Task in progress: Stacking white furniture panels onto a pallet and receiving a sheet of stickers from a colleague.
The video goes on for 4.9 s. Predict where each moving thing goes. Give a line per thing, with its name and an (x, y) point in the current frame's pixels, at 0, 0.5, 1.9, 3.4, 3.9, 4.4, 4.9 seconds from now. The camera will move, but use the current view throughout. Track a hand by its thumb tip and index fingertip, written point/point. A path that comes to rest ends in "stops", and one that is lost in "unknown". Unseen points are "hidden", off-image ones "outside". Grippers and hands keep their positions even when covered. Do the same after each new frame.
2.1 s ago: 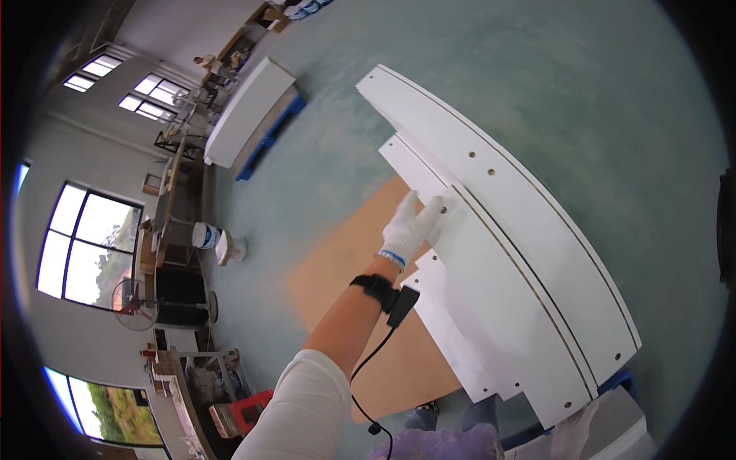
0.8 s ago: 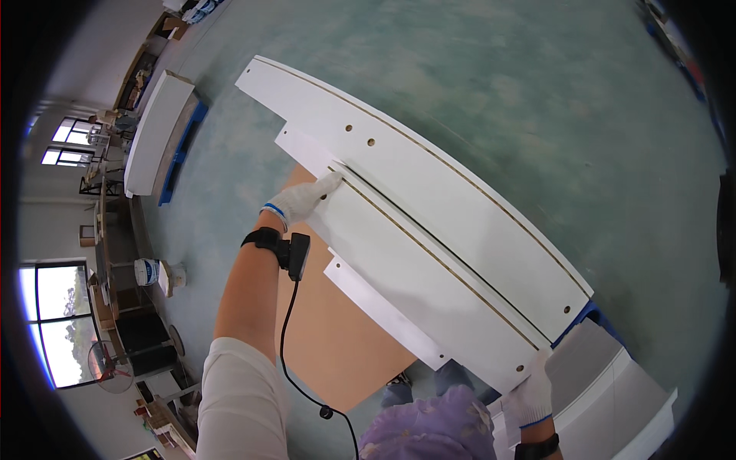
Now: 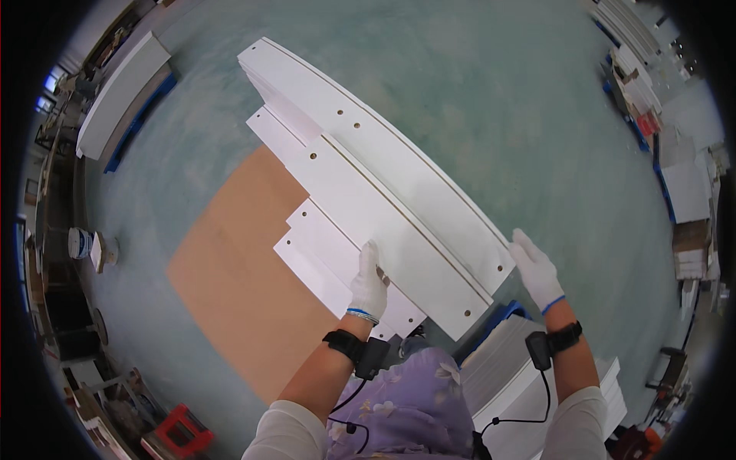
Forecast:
small bunch of short white grooved panels: (385, 236) (385, 236) (357, 264) (329, 268) (344, 281) (352, 270) (361, 262)
left hand: (365, 251)/(369, 248) (347, 251)/(358, 252) (438, 333)/(431, 326) (340, 311)/(335, 303) (343, 297)/(350, 303) (351, 289)/(347, 293) (360, 281)/(352, 284)
right hand: (515, 247)/(519, 234) (439, 189)/(439, 188) (486, 249)/(478, 247) (469, 191)/(472, 172) (493, 186)/(495, 192) stops

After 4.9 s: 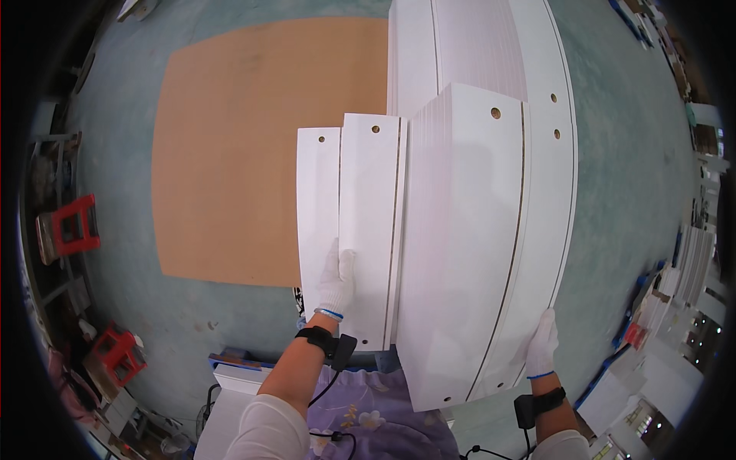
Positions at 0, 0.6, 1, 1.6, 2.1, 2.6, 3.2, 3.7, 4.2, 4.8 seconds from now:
small bunch of short white grooved panels: (368, 236) (375, 234) (374, 231) (374, 230) (370, 226) (365, 230) (349, 235) hidden hidden hidden
left hand: (348, 253)/(335, 243) (372, 182)/(351, 151) (389, 127)/(372, 123) (390, 127)/(376, 125) (392, 126)/(372, 122) (392, 125)/(366, 119) (380, 122)/(356, 88) (408, 277)/(392, 258) (447, 286)/(420, 264) (466, 310)/(422, 271)
right hand: (550, 311)/(538, 309) (550, 311)/(536, 309) (550, 315)/(535, 315) (550, 317)/(538, 314) (469, 411)/(462, 402) (377, 342)/(366, 332) (361, 343)/(356, 331) (451, 371)/(444, 361) (391, 309)/(382, 296) (404, 325)/(398, 317)

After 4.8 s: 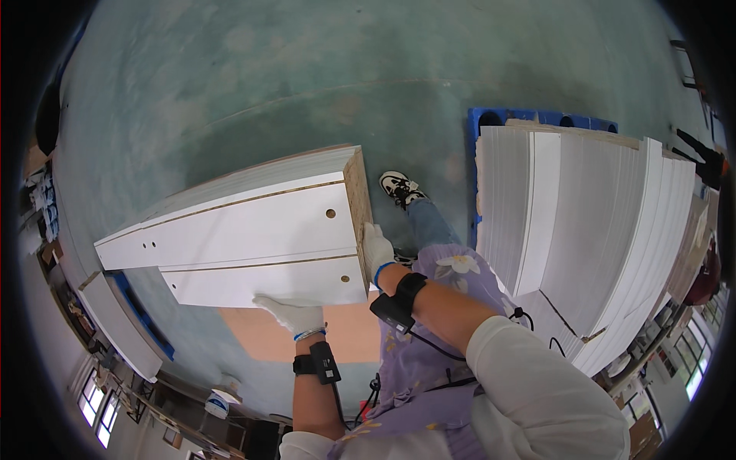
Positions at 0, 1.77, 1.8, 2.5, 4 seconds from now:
left hand: (254, 297)/(269, 283) (250, 313)/(262, 289) (244, 312)/(257, 287) (225, 316)/(238, 292) (363, 261)/(355, 253)
right hand: (360, 234)/(364, 228) (221, 211)/(252, 194) (213, 211)/(240, 195) (189, 210)/(214, 204) (297, 152)/(327, 159)

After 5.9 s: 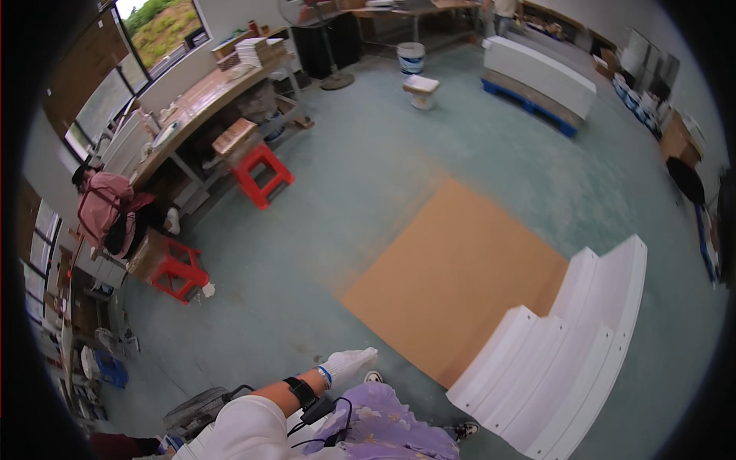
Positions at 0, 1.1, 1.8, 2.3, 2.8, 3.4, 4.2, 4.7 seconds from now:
yellow sticker sheet: hidden outside outside outside outside outside (313, 79) (295, 58)
left hand: (371, 364)/(372, 356) (186, 240)/(198, 247) (231, 125)/(237, 130) (247, 119)/(254, 116) (266, 82)/(263, 86) (261, 83)/(264, 88) (259, 71)/(264, 77) (269, 57)/(272, 59)
right hand: outside (364, 170)/(356, 186) (386, 168)/(376, 179) (386, 114)/(381, 125) (371, 105)/(367, 114) (366, 66)/(372, 73) (298, 61)/(298, 64) (282, 50)/(283, 53)

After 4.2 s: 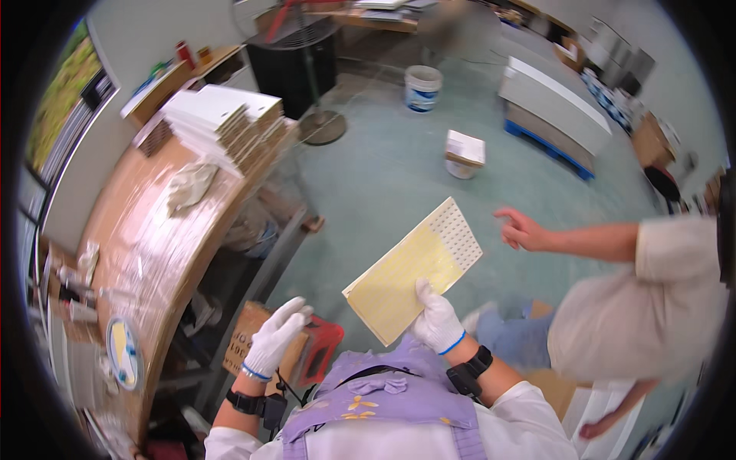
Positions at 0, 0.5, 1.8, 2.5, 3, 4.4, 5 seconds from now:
yellow sticker sheet: (412, 271) (328, 196) (149, 215) (110, 244) (97, 256) (98, 267) (98, 267)
grey bottle: hidden (76, 291) (76, 291) (76, 291) (76, 291) (76, 291) (72, 275)
left hand: (295, 318)/(297, 304) (287, 243)/(286, 232) (157, 323)/(161, 317) (159, 305)/(164, 313) (158, 303)/(163, 310) (168, 303)/(173, 309) (174, 308)/(174, 305)
right hand: (420, 281)/(401, 271) (315, 206)/(307, 203) (173, 197)/(173, 202) (125, 237)/(127, 240) (108, 254)/(111, 257) (72, 297)/(63, 291) (66, 274)/(64, 272)

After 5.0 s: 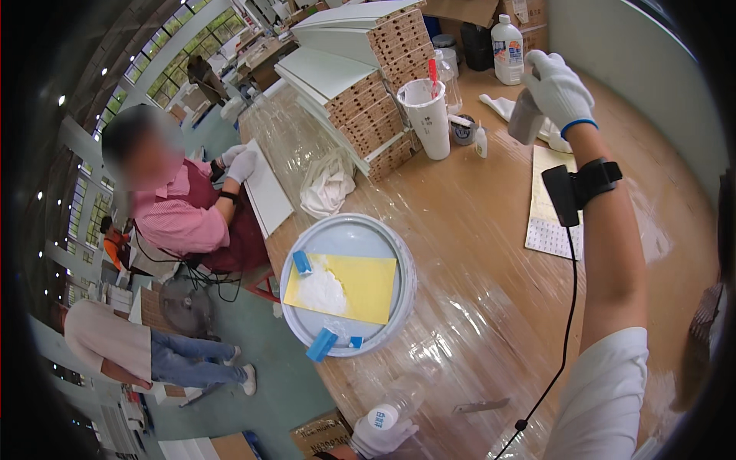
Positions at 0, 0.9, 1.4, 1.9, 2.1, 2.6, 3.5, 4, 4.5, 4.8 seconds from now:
grey bottle: (529, 110) (563, 154) stops
left hand: (406, 432)/(414, 427) (419, 422)/(413, 419) (380, 459)/(378, 442) outside outside outside outside outside (257, 459)/(261, 456) outside
right hand: (527, 76)/(529, 64) (632, 75)/(637, 27) unknown

